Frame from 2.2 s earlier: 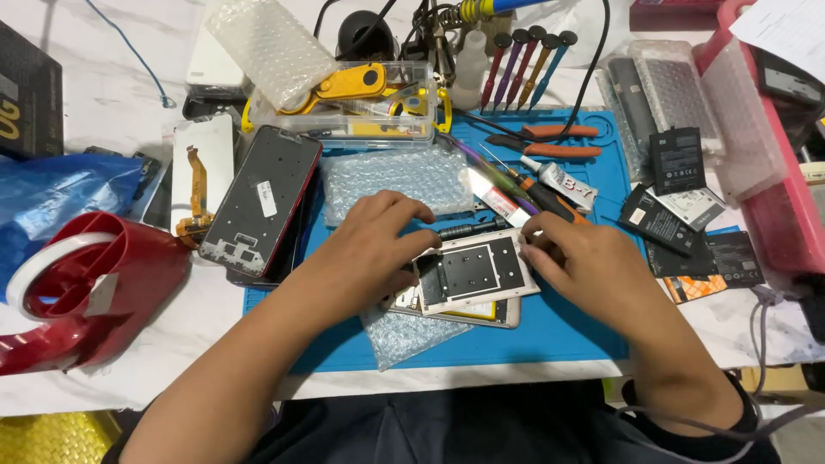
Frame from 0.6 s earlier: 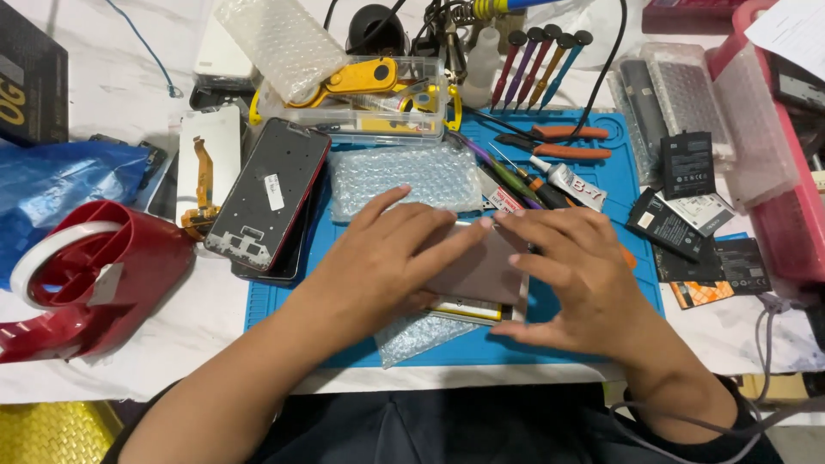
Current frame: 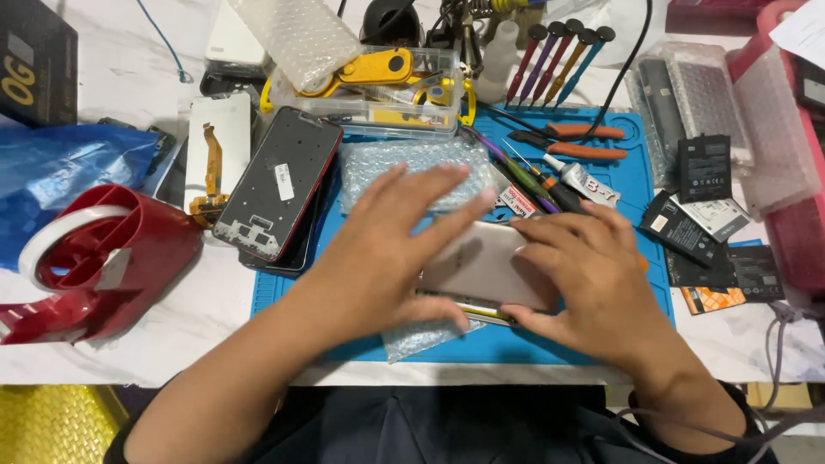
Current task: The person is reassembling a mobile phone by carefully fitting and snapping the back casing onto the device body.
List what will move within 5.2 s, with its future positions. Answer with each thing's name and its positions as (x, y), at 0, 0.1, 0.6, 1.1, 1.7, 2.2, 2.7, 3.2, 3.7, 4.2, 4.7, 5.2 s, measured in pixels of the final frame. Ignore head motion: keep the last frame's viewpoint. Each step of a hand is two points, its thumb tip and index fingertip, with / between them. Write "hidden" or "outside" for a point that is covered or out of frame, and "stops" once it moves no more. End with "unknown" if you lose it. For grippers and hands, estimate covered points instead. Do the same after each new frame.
rose-gold phone back cover: (487, 264) (499, 265) (464, 277) (462, 278) (464, 279) (462, 280) (460, 281) (506, 259) (506, 257) (509, 256) stops
white and gold phone body: (470, 302) (470, 302) (453, 282) (454, 282) (454, 283) (454, 282) (454, 284) (461, 284) stops
left hand: (464, 324)/(484, 197) (428, 257)/(433, 160) (389, 281)/(424, 218) (393, 273)/(424, 223) (394, 273)/(422, 224) (394, 242)/(423, 222) (393, 242)/(418, 233) (407, 248)/(420, 227) (404, 255)/(414, 233) (408, 265)/(414, 229) (407, 261)/(411, 229) (403, 257)/(401, 233)
right hand: (502, 302)/(523, 254) (515, 310)/(531, 252) (479, 321)/(487, 270) (477, 324)/(482, 267) (483, 326)/(481, 257) (480, 326)/(482, 266) (480, 327)/(480, 266) (524, 310)/(531, 240) (524, 307)/(535, 232) (525, 307)/(541, 236) (529, 310)/(546, 235) (532, 311)/(550, 238)

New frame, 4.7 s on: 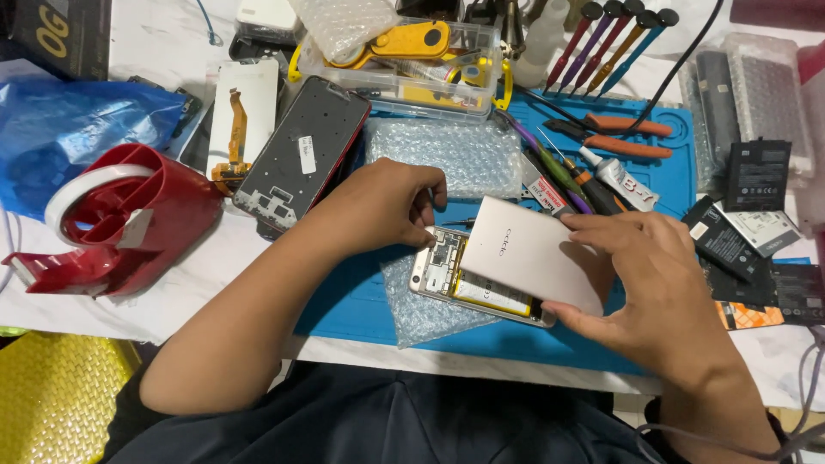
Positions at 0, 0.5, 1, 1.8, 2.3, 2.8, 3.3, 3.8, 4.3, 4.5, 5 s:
rose-gold phone back cover: (536, 255) (538, 256) (545, 253) (543, 256) (548, 251) (546, 253) (546, 251) (534, 261) (475, 271) stops
white and gold phone body: (482, 280) (482, 279) (482, 279) (485, 282) (484, 280) (485, 281) (484, 282) (479, 285) (464, 277) stops
left hand: (425, 248)/(432, 215) (421, 244)/(422, 219) (427, 243)/(419, 225) (426, 239)/(425, 222) (425, 241)/(427, 242) (421, 245)/(422, 248) (416, 245)/(428, 245) (427, 243)/(429, 244) (411, 241)/(418, 224) (411, 244)/(421, 225) (417, 246)/(427, 233)
right hand: (548, 311)/(575, 235) (551, 312)/(579, 238) (558, 309)/(593, 235) (552, 312)/(589, 238) (561, 307)/(596, 234) (558, 310)/(592, 235) (558, 310)/(590, 236) (545, 316)/(573, 248) (491, 323)/(499, 258) (491, 326)/(498, 257) (494, 324)/(495, 252)

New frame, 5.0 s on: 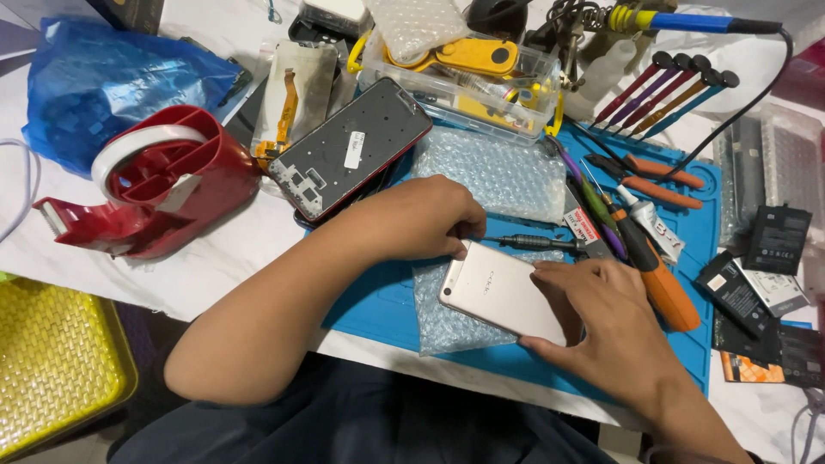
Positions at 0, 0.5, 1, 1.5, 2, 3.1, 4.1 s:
rose-gold phone back cover: (512, 293) (510, 295) (511, 293) (506, 296) (510, 294) (558, 293) (602, 285)
white and gold phone body: (504, 294) (504, 295) (506, 294) (502, 297) (507, 296) (560, 285) (605, 279)
left hand: (460, 255)/(470, 244) (462, 248)/(466, 246) (461, 275)/(464, 245) (448, 261)/(463, 245) (454, 289)/(467, 247) (511, 288)/(518, 267) (553, 255)/(533, 241)
right hand: (524, 344)/(536, 274) (524, 344)/(532, 276) (525, 344)/(532, 283) (516, 345)/(529, 283) (532, 345)/(530, 289) (598, 293)/(594, 288) (643, 293)/(654, 328)

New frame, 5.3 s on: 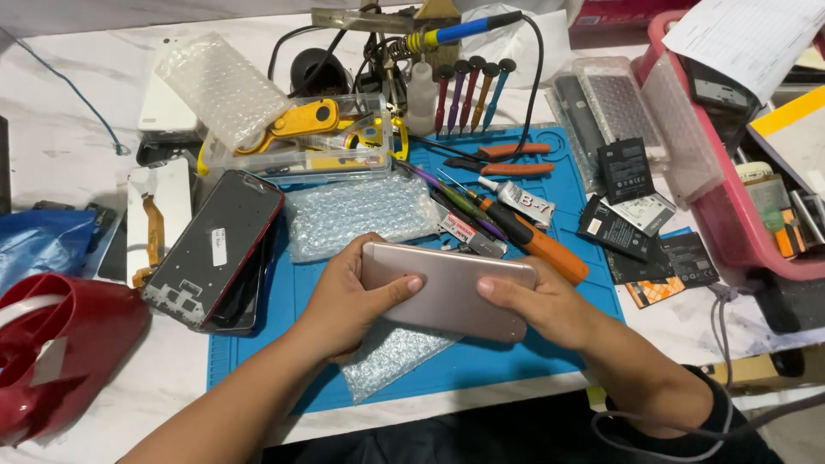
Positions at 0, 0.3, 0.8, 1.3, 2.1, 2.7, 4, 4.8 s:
rose-gold phone back cover: (447, 293) (429, 256) (445, 266) (477, 272) (499, 290) (504, 291) (475, 296) (439, 246)
white and gold phone body: (447, 290) (429, 254) (440, 266) (461, 271) (458, 275) (448, 274) (468, 296) (436, 242)
left hand: (423, 281)/(399, 268) (393, 249)/(375, 244) (418, 291)/(433, 268) (440, 324)/(430, 256) (446, 343)/(442, 263) (442, 346)/(433, 260) (465, 358)/(469, 275) (385, 239)/(379, 235)
right hand: (475, 280)/(462, 305) (481, 286)/(475, 234) (482, 265)/(483, 203) (475, 306)/(490, 202) (485, 333)/(507, 216) (485, 344)/(499, 220) (459, 326)/(489, 234) (488, 234)/(503, 233)

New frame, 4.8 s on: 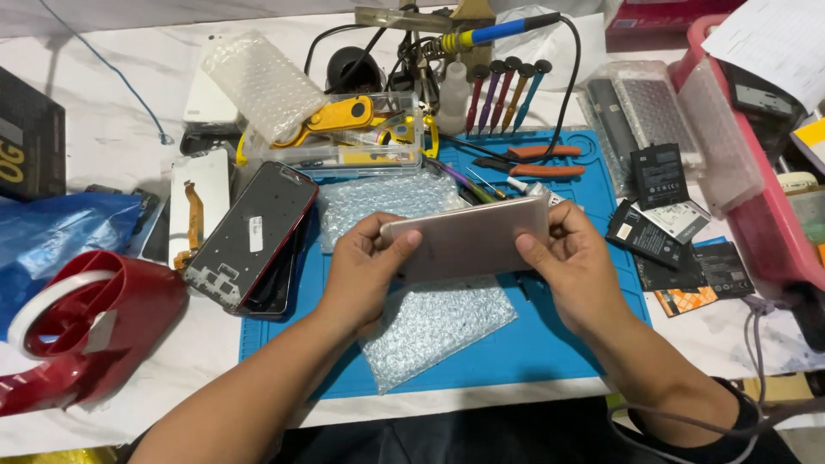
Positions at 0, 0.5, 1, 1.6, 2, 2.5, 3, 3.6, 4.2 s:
rose-gold phone back cover: (469, 242) (470, 268) (459, 287) (457, 286) (472, 257) (463, 278) (459, 280) (455, 291) (476, 305)
white and gold phone body: (467, 238) (470, 261) (459, 281) (455, 284) (471, 256) (462, 277) (459, 279) (455, 290) (476, 303)
left hand: (417, 234)/(410, 229) (434, 255)/(427, 246) (451, 280)/(431, 272) (451, 278)/(429, 235) (452, 281)/(441, 294) (448, 280)/(448, 287) (448, 284)/(448, 292) (438, 266)/(440, 265) (442, 256)/(455, 268)
right hand: (520, 233)/(535, 233) (521, 250)/(519, 247) (485, 275)/(488, 284) (492, 265)/(487, 286) (483, 267)/(480, 255) (470, 298)/(470, 280) (474, 287)/(462, 282) (476, 296)/(480, 298) (501, 265)/(505, 301)

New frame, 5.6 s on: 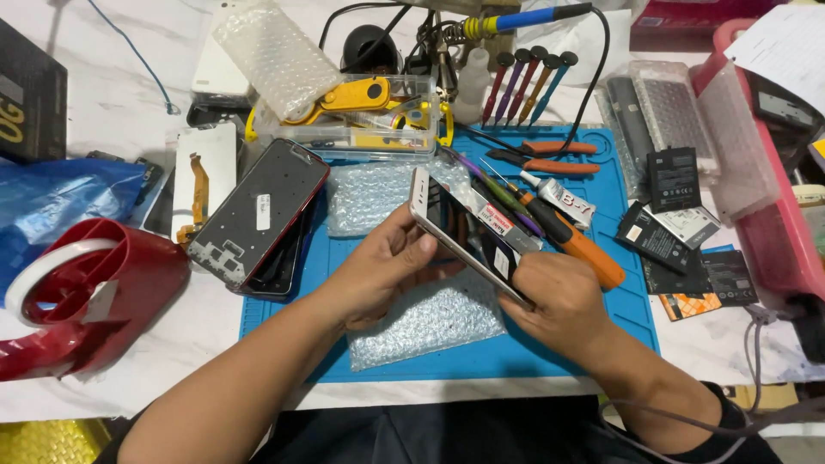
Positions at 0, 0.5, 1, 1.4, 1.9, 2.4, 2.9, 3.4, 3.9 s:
rose-gold phone back cover: (467, 254) (465, 259) (463, 265) (452, 254) (472, 260) (494, 268) (494, 279) (534, 283) (497, 320)
white and gold phone body: (472, 240) (465, 252) (464, 260) (452, 252) (487, 264) (495, 263) (494, 273) (533, 279) (499, 317)
left hand: (435, 234)/(450, 209) (440, 248)/(427, 174) (441, 240)/(421, 207) (425, 223)/(402, 211) (428, 265)/(408, 275) (454, 277)/(443, 264) (456, 297)/(449, 289) (471, 332)/(471, 309) (26, 356)/outside
right hand: (493, 275)/(533, 305) (482, 290)/(523, 316) (476, 292)/(511, 314) (494, 271)/(519, 269) (537, 303)/(567, 316) (541, 260)/(558, 260) (513, 272)/(530, 258) (524, 303)/(513, 279) (501, 345)/(517, 350)

